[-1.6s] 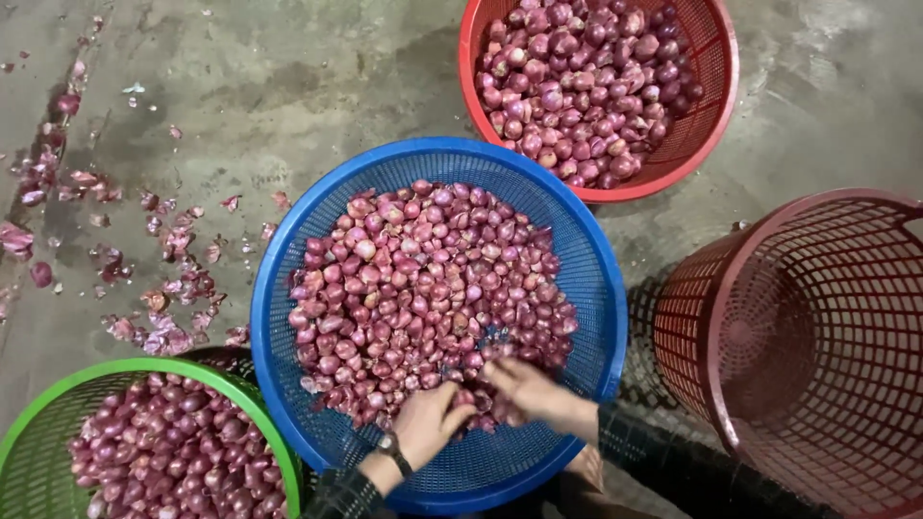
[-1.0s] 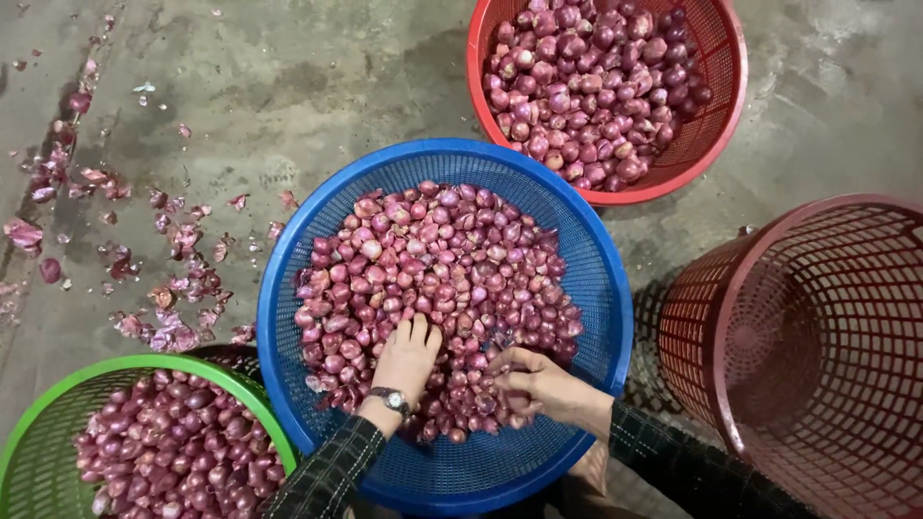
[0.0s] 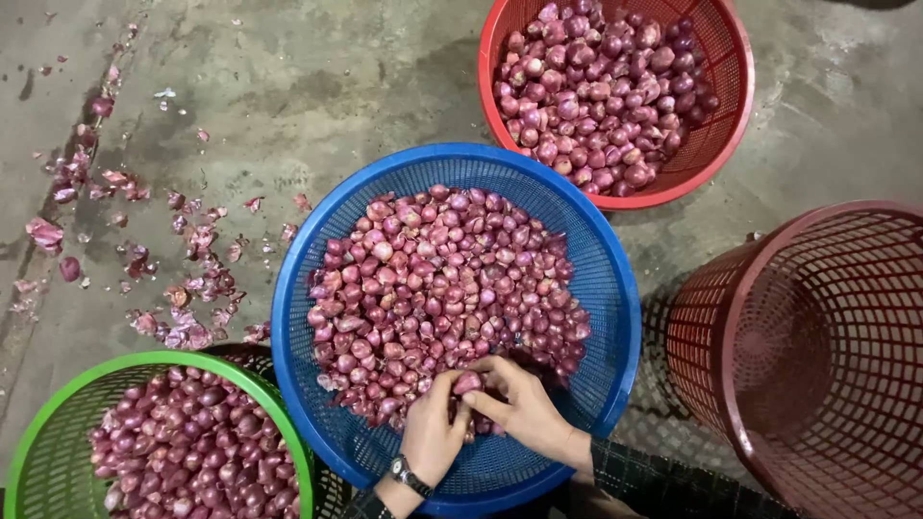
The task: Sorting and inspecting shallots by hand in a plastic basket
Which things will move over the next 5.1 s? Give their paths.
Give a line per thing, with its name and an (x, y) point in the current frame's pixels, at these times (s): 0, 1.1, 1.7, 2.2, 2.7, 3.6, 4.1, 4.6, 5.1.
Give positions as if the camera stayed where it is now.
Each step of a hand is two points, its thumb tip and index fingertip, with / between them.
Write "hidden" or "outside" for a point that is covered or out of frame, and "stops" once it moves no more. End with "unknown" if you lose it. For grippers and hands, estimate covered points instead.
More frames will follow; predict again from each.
large purple shallot: (467, 383) (476, 418) (535, 333) hidden hidden hidden hidden hidden hidden
left hand: (465, 402)/(465, 378) (489, 430)/(481, 409) (391, 403)/(404, 367) (426, 401)/(421, 387) (434, 379)/(432, 360) (381, 320)/(383, 300) (471, 438)/(457, 389) (440, 381)/(422, 378) (405, 308)/(392, 317)
right hand: (464, 396)/(467, 375) (480, 397)/(489, 413) (537, 305)/(521, 319) (474, 344)/(455, 325) (466, 345)/(470, 330) (504, 337)/(507, 296) (514, 422)/(503, 415) (538, 305)/(539, 306) (511, 368)/(508, 365)

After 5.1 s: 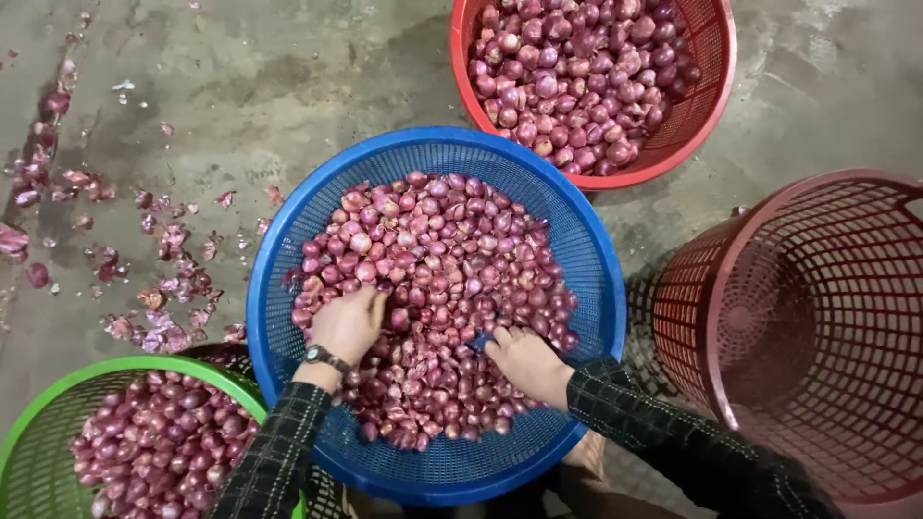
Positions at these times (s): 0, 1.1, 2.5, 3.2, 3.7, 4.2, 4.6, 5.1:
left hand: (388, 299)/(376, 308) (488, 388)/(489, 362) (417, 339)/(412, 342) (421, 317)/(454, 295) (433, 312)/(427, 298) (445, 346)/(454, 341) (452, 374)/(461, 359) (482, 359)/(481, 322)
right hand: (500, 353)/(497, 351) (483, 328)/(494, 372) (488, 344)/(481, 367) (503, 370)/(488, 361) (492, 358)/(476, 361) (474, 363)/(463, 367) (472, 362)/(447, 355) (477, 345)/(464, 367)

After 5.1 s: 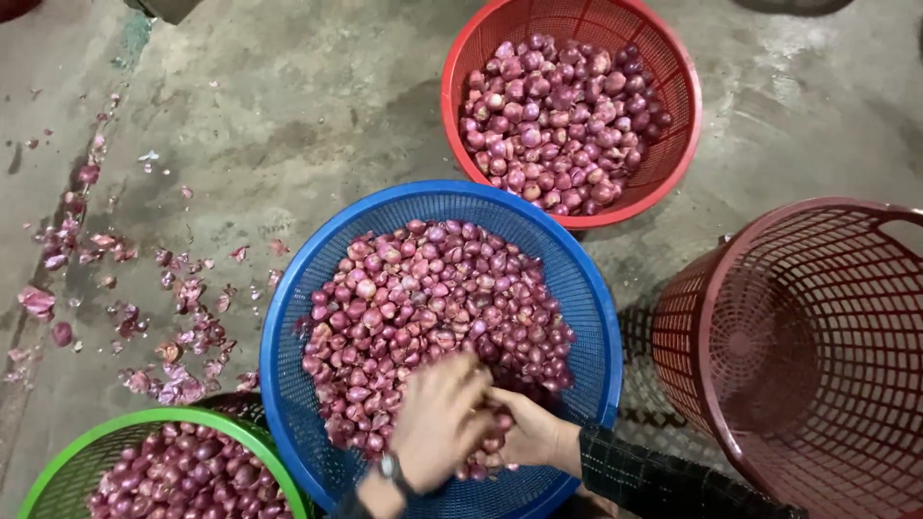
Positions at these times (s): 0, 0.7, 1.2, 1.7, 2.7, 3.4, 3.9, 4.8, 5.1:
pinkish shallot: hidden hidden hidden hidden (418, 382) (424, 397) (422, 416) (429, 468) hidden
left hand: (484, 400)/(481, 363) (438, 420)/(453, 389) (472, 444)/(460, 428) (403, 397)/(407, 375) (418, 397)/(414, 365) (412, 405)/(424, 384) (403, 401)/(417, 399) (420, 401)/(423, 392) (395, 359)/(376, 322)
right hand: (479, 386)/(468, 409) (455, 346)/(440, 298) (450, 317)/(428, 303) (445, 312)/(445, 306) (418, 373)/(415, 382) (429, 391)/(422, 393) (431, 414)/(432, 412) (462, 384)/(468, 392) (593, 304)/(604, 290)

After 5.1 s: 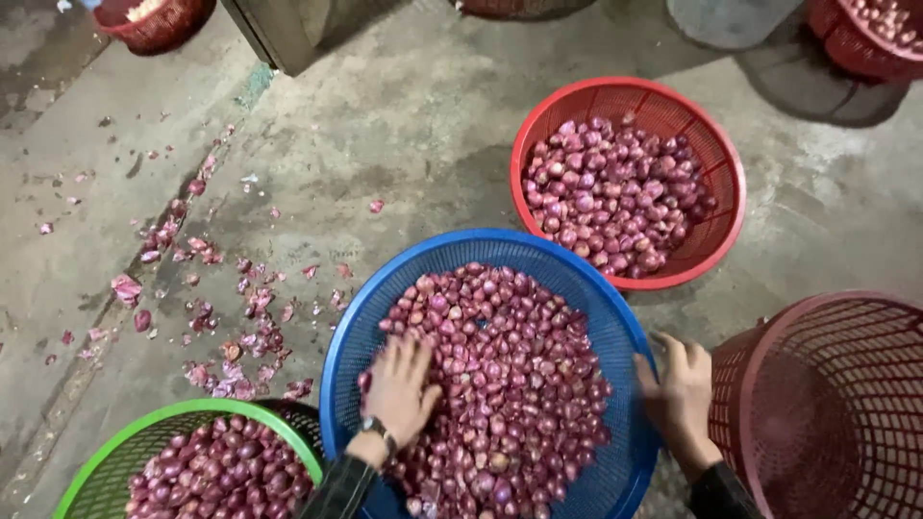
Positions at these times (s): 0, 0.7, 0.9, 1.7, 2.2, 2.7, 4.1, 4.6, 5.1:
blue plastic basket of shallots: (490, 394) (508, 368) (486, 328) (488, 306) (519, 386) (489, 349) (527, 343) (493, 400) (496, 403)
left hand: (439, 387)/(426, 349) (290, 421)/(269, 385) (222, 386)/(225, 347) (238, 375)/(227, 334) (321, 404)/(317, 376) (290, 392)/(291, 365) (225, 433)/(206, 393) (324, 421)/(316, 403) (408, 420)/(426, 384)
right hand: (636, 360)/(647, 348) (723, 352)/(713, 345) (710, 309)/(689, 321) (719, 306)/(697, 293) (707, 362)/(695, 358) (669, 338)/(651, 342) (734, 365)/(727, 331) (658, 359)/(640, 371) (528, 398)/(525, 359)

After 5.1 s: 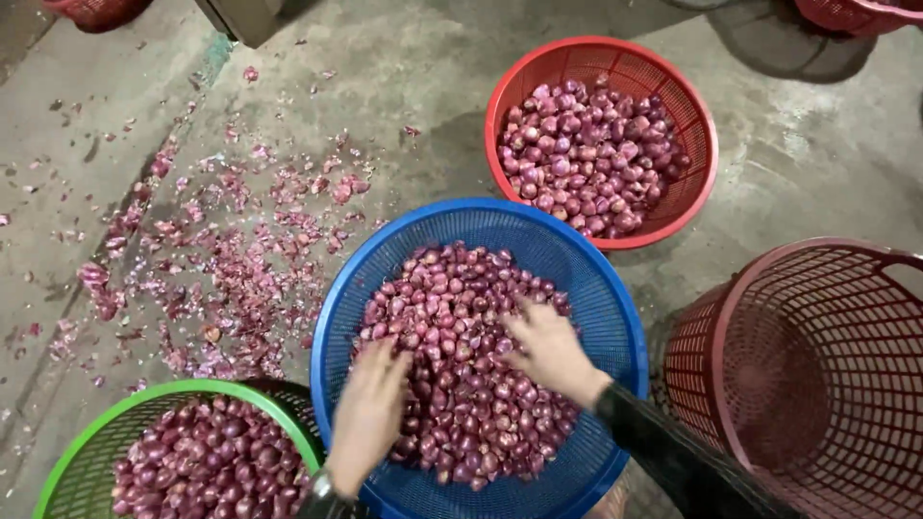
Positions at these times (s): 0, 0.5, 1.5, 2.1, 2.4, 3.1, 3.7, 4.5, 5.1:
left hand: (389, 385)/(405, 348) (463, 462)/(471, 428) (419, 323)/(424, 302) (430, 425)/(431, 400) (466, 433)/(454, 435) (395, 361)/(399, 347) (462, 396)/(471, 400) (472, 442)/(440, 390) (442, 380)/(445, 394)
right hand: (508, 358)/(504, 320) (518, 430)/(512, 423) (534, 319)/(541, 313) (544, 342)/(545, 333) (553, 345)/(542, 339) (519, 348)/(518, 329) (468, 407)/(462, 385) (468, 423)/(450, 371) (543, 329)/(534, 326)

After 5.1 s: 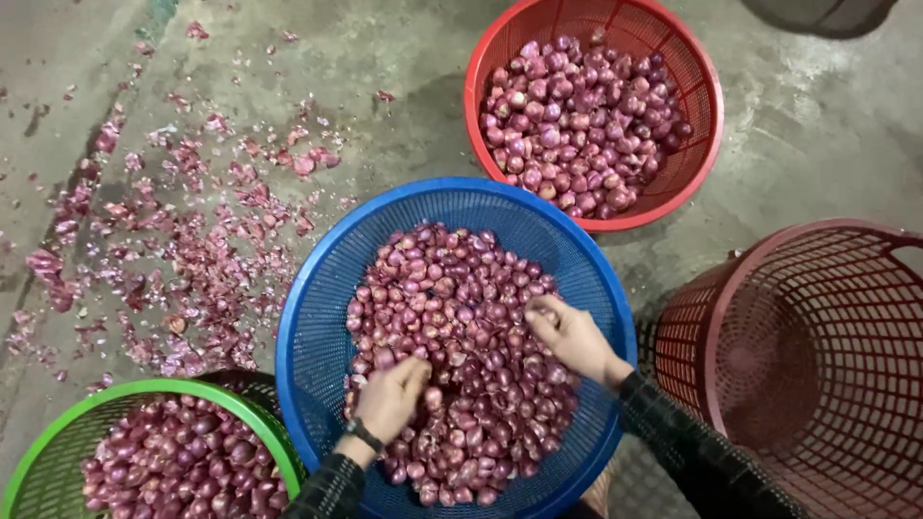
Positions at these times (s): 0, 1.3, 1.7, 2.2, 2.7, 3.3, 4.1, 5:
left hand: (424, 369)/(428, 381) (421, 382)/(424, 385) (449, 409)/(472, 402) (411, 333)/(402, 337) (371, 333)/(379, 318) (456, 456)/(461, 458) (404, 375)/(402, 370) (448, 468)/(431, 390)
right hand: (530, 317)/(521, 312) (564, 318)/(547, 298) (573, 300)/(557, 320) (541, 316)/(543, 325) (509, 379)/(504, 368) (532, 308)/(527, 280) (554, 296)/(559, 306) (495, 433)/(492, 356)

